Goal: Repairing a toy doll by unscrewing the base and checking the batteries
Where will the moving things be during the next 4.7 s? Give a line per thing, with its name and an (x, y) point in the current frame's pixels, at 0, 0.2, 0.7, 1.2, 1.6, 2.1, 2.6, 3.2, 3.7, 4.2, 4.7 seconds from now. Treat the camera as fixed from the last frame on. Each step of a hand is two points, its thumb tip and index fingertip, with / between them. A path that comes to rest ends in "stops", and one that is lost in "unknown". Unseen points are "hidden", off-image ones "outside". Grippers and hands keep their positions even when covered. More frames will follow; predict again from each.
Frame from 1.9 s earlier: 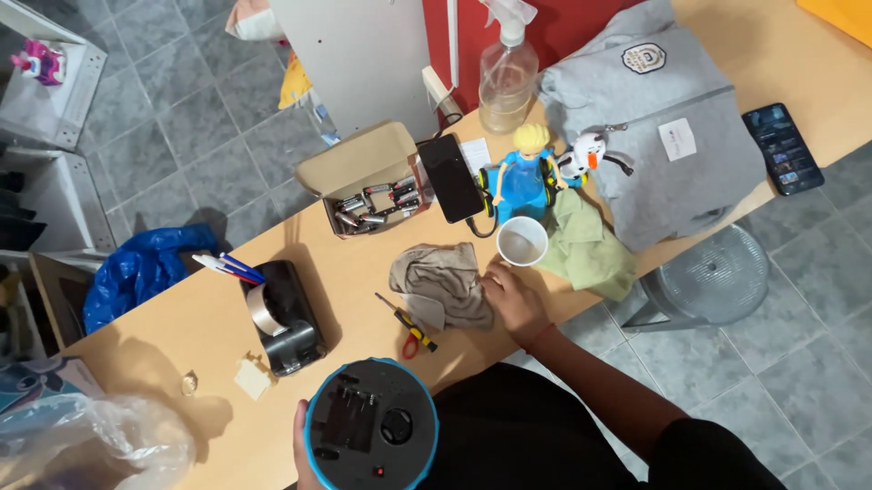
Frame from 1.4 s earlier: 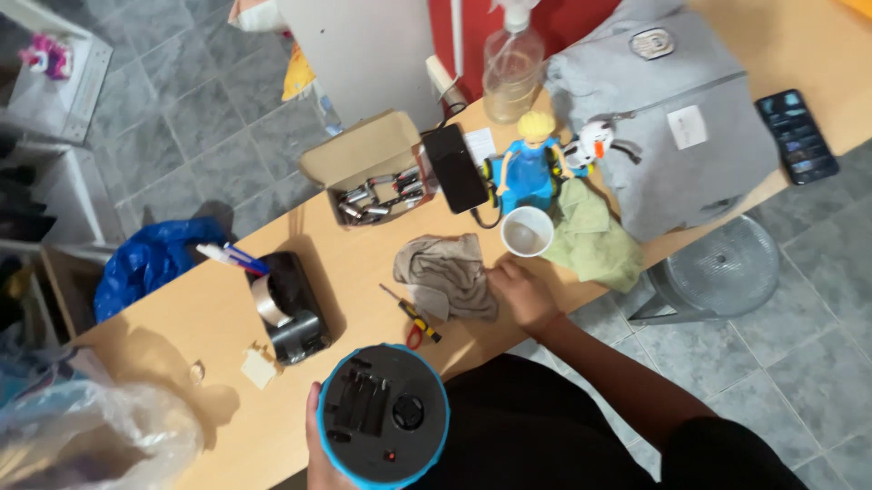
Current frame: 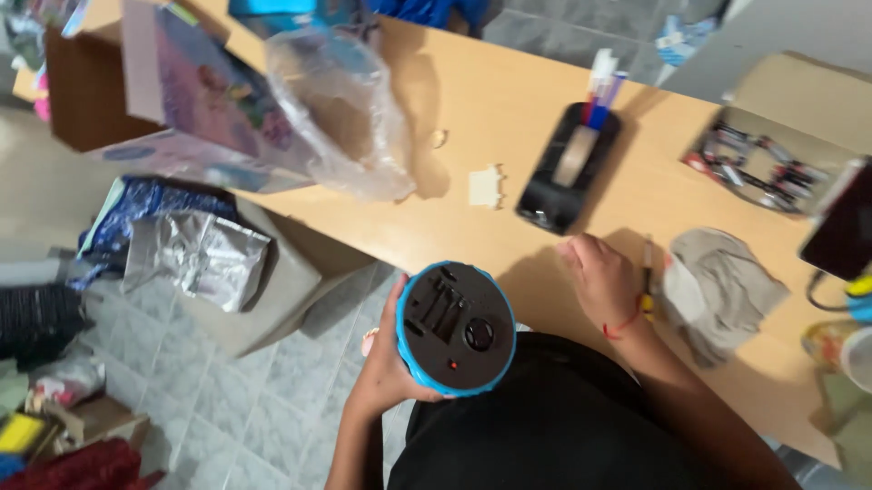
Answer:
doll in blue dress with round black base: (455, 329) (410, 301) (364, 242) (362, 218) (360, 226) (386, 245) (405, 265) (384, 298) (485, 294) (495, 294) (500, 305)
black tape dispenser with pens: (570, 166) (570, 166) (570, 166) (572, 170) (612, 124) (606, 113) stops
left hand: (452, 396)/(401, 277) (402, 366)/(362, 255) (328, 292)/(344, 189) (325, 258)/(353, 162) (324, 265)/(347, 172) (353, 286)/(372, 186) (385, 323)/(362, 216) (400, 368)/(339, 273) (453, 305)/(439, 224) (502, 339)/(423, 260) (509, 351)/(439, 288)
right hand: (559, 249)/(568, 255) (478, 247)/(490, 252) (457, 200)/(461, 187) (574, 199)/(580, 198) (626, 155)/(633, 167) (575, 287)/(580, 278) (592, 244)/(591, 232) (743, 137)/(728, 127) (745, 156)/(749, 144) (516, 330)/(519, 327) (508, 338)/(518, 326)

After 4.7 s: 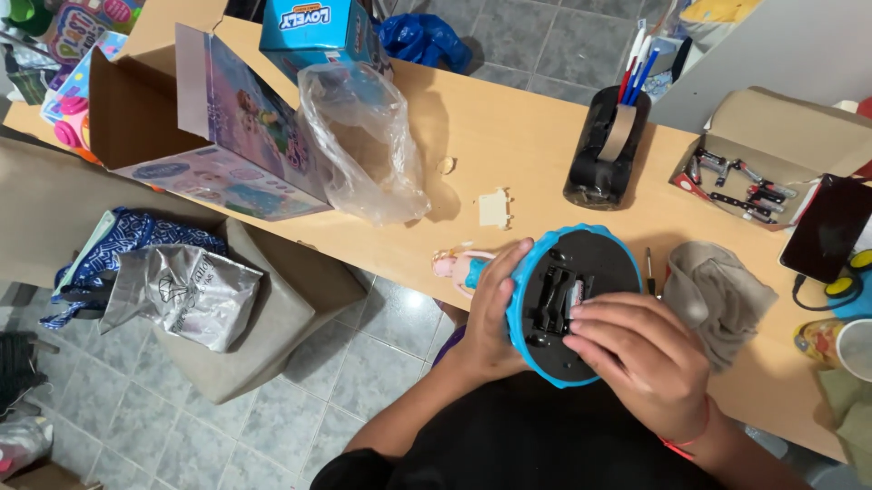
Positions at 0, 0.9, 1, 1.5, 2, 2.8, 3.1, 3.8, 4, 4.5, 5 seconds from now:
doll in blue dress with round black base: (563, 302) (524, 293) (530, 291) (594, 290) (572, 284) (541, 297) (554, 290) (578, 293) stops
silver AA battery: (575, 299) (521, 284) (527, 282) (604, 284) (578, 285) (538, 290) (552, 283) (579, 288) (583, 288) (595, 278) (608, 291)
silver AA battery: hidden hidden hidden (637, 271) (561, 285) (523, 287) (535, 281) (563, 285) (568, 284) (582, 275) (596, 291)
silver AA battery: hidden hidden hidden hidden hidden hidden (759, 183) (629, 308) (627, 308) (576, 303) (586, 304)
left hand: (567, 349)/(510, 285) (531, 356)/(456, 271) (536, 353)/(459, 269) (595, 351)/(543, 274) (579, 338)/(517, 275) (545, 351)/(478, 267) (558, 351)/(500, 249) (580, 359)/(523, 261) (582, 357)/(528, 262) (589, 352)/(546, 268) (589, 360)/(566, 288)
right hand: (567, 336)/(577, 323) (734, 180)/(735, 168) (725, 176)/(739, 169) (647, 278)/(681, 262) (589, 319)/(577, 282) (762, 187)/(762, 185) (772, 178)/(778, 172) (638, 318)/(666, 299) (633, 321)/(652, 306) (584, 337)/(593, 314) (585, 330)/(606, 249)

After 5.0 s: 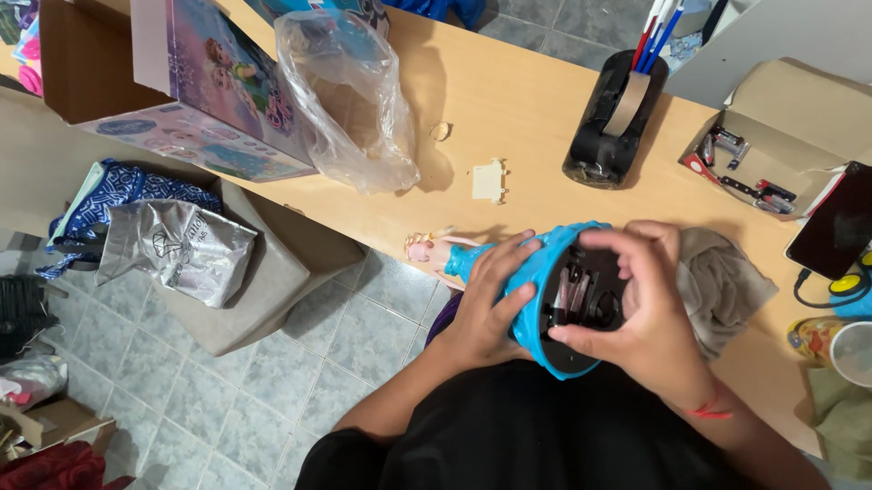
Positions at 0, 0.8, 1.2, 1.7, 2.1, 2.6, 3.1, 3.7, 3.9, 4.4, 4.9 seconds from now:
doll in blue dress with round black base: (545, 290) (565, 321) (554, 313) (572, 317) (577, 320) (566, 321) (557, 328) (563, 326) (583, 314) (596, 287) (591, 282)
silver AA battery: (579, 294) (591, 332) (563, 313) (603, 336) (613, 334) (613, 345) (597, 352) (587, 343) (594, 333) (593, 335) (574, 336)
silver AA battery: (567, 293) (577, 329) (547, 312) (589, 334) (600, 333) (601, 345) (589, 351) (575, 341) (579, 331) (575, 332) (560, 333)
silver AA battery: (559, 302) (569, 320) (534, 306) (576, 328) (588, 327) (592, 339) (579, 347) (563, 335) (568, 325) (562, 325) hidden
left hand: (554, 362)/(533, 289) (560, 393)/(538, 316) (549, 357)/(500, 310) (571, 362)/(551, 334) (584, 380)/(567, 335) (578, 393)/(571, 350) (560, 379)/(558, 362) (558, 376)/(537, 337) (570, 381)/(541, 312) (565, 360)/(551, 282) (545, 323)/(543, 277)
right hand: (555, 329)/(586, 245) (594, 304)/(621, 207) (597, 360)/(629, 273) (601, 378)/(616, 275) (606, 380)/(616, 283) (601, 382)/(616, 283) (591, 386)/(607, 287) (585, 382)/(608, 294) (588, 371)/(634, 292) (587, 362)/(671, 297) (577, 359)/(661, 310)

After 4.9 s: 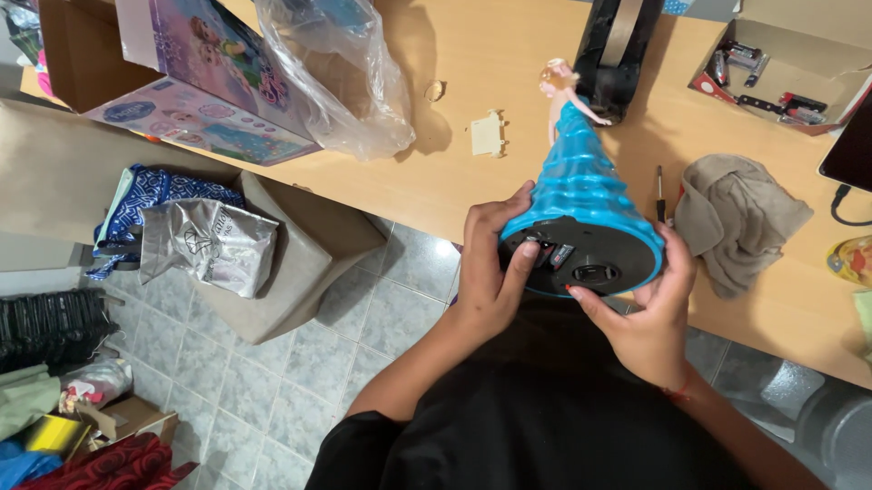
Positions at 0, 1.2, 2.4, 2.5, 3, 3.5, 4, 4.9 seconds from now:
doll in blue dress with round black base: (579, 204) (568, 199) (547, 230) (541, 235) (532, 241) (546, 241) (547, 320) (549, 354)
silver AA battery: (560, 256) (539, 257) (563, 234) (547, 234) (575, 269) (586, 251) (561, 308) (578, 354)
silver AA battery: (545, 255) (526, 255) (550, 231) (531, 233) (564, 268) (585, 282) (666, 273) (581, 302)
silver AA battery: hidden hidden (545, 216) (525, 214) (552, 261) (557, 256) (572, 268) (590, 281)
left hand: (528, 244)/(524, 201) (511, 250)/(509, 205) (547, 281)/(509, 199) (535, 273)/(486, 202) (531, 276)/(507, 263) (544, 279)/(514, 254) (467, 358)/(546, 225) (468, 360)/(570, 270)
right hand: (578, 292)/(661, 230) (570, 286)/(639, 232) (591, 289)/(616, 208) (615, 276)/(630, 214) (584, 262)/(582, 237) (573, 283)/(598, 283) (630, 290)/(598, 286) (587, 320)/(608, 306)

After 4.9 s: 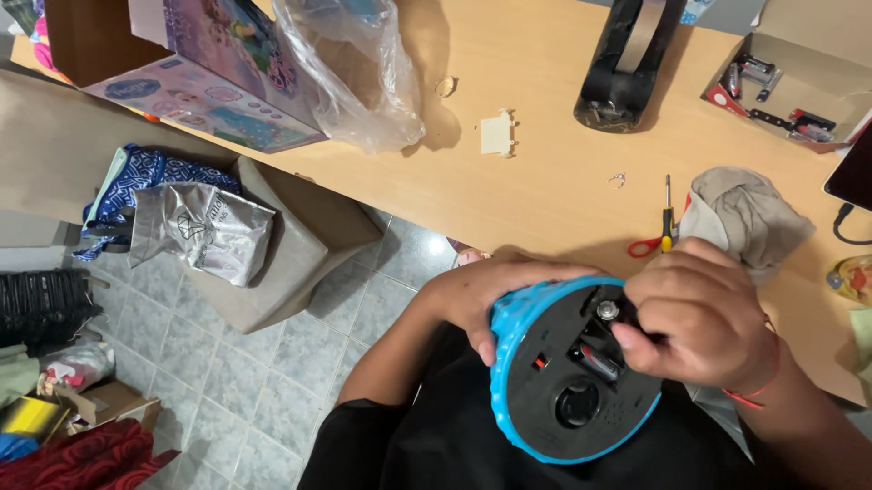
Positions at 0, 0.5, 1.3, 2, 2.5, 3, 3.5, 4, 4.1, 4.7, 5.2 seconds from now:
doll in blue dress with round black base: (570, 361) (567, 334) (595, 230) (607, 227) (616, 199) (606, 190) (629, 185) (630, 188) (629, 189) (635, 218) (648, 252)
silver AA battery: (599, 362) (584, 322) (604, 214) (608, 214) (621, 196) (621, 205) (638, 183) (650, 188) (652, 188) (653, 218) (654, 244)
silver AA battery: (608, 310) (680, 317) hidden hidden hidden hidden hidden hidden hidden hidden hidden
black battery with red tip: hidden hidden hidden hidden (673, 191) (612, 191) (623, 175) (631, 184) (636, 185) (639, 196) (639, 230)
left hand: (488, 363)/(592, 277) (482, 353)/(576, 240) (546, 263)/(578, 164) (554, 283)/(558, 159) (585, 281)/(556, 149) (596, 276)/(561, 160) (600, 267)/(565, 140) (603, 272)/(578, 153) (607, 277)/(583, 157) (599, 304)/(589, 170) (584, 334)/(585, 175)
right hand: (614, 329)/(636, 316) (647, 319)/(664, 299) (815, 97)/(798, 86) (819, 123)/(814, 115) (691, 189)/(720, 177) (631, 188)/(639, 165) (683, 193)/(663, 167) (653, 207)/(645, 194) (629, 217)/(634, 202) (667, 245)/(623, 233) (701, 225)/(705, 208)

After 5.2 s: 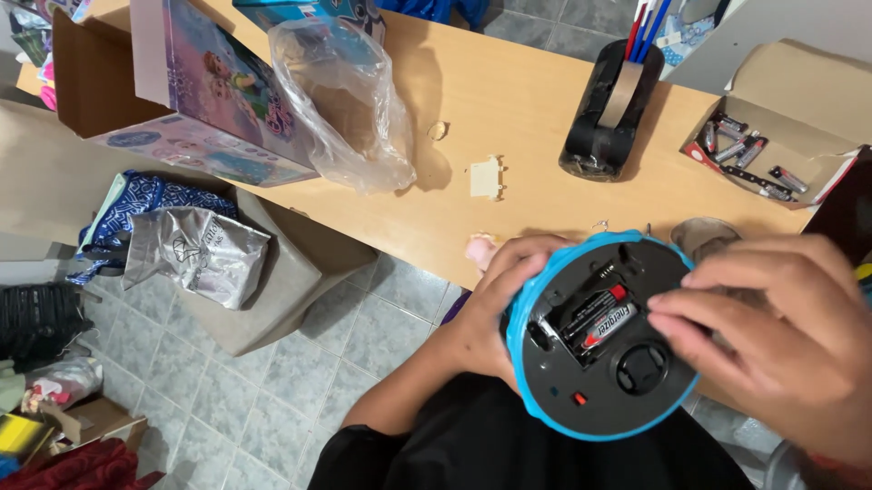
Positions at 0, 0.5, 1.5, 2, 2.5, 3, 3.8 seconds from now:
doll in blue dress with round black base: (602, 332) (572, 290) (585, 300) (578, 294) (578, 296) (587, 292) (536, 298)
silver AA battery: (608, 325) (609, 328) (613, 334) (609, 332) (603, 333) (598, 299) (528, 286)
black battery with red tip: (594, 310) (604, 309) (632, 314) (605, 313) (589, 315) (584, 294) (513, 276)
left hand: (546, 404)/(543, 260) (579, 373)/(556, 304) (576, 349)/(534, 299) (573, 354)/(533, 294) (566, 353)/(532, 295) (569, 346)/(518, 281) (530, 311)/(509, 224)
right hand: (652, 307)/(655, 292) (631, 300)/(631, 277) (647, 307)/(670, 295) (620, 299)/(635, 292) (598, 299)/(606, 288) (661, 303)/(654, 299) (732, 140)/(736, 123)

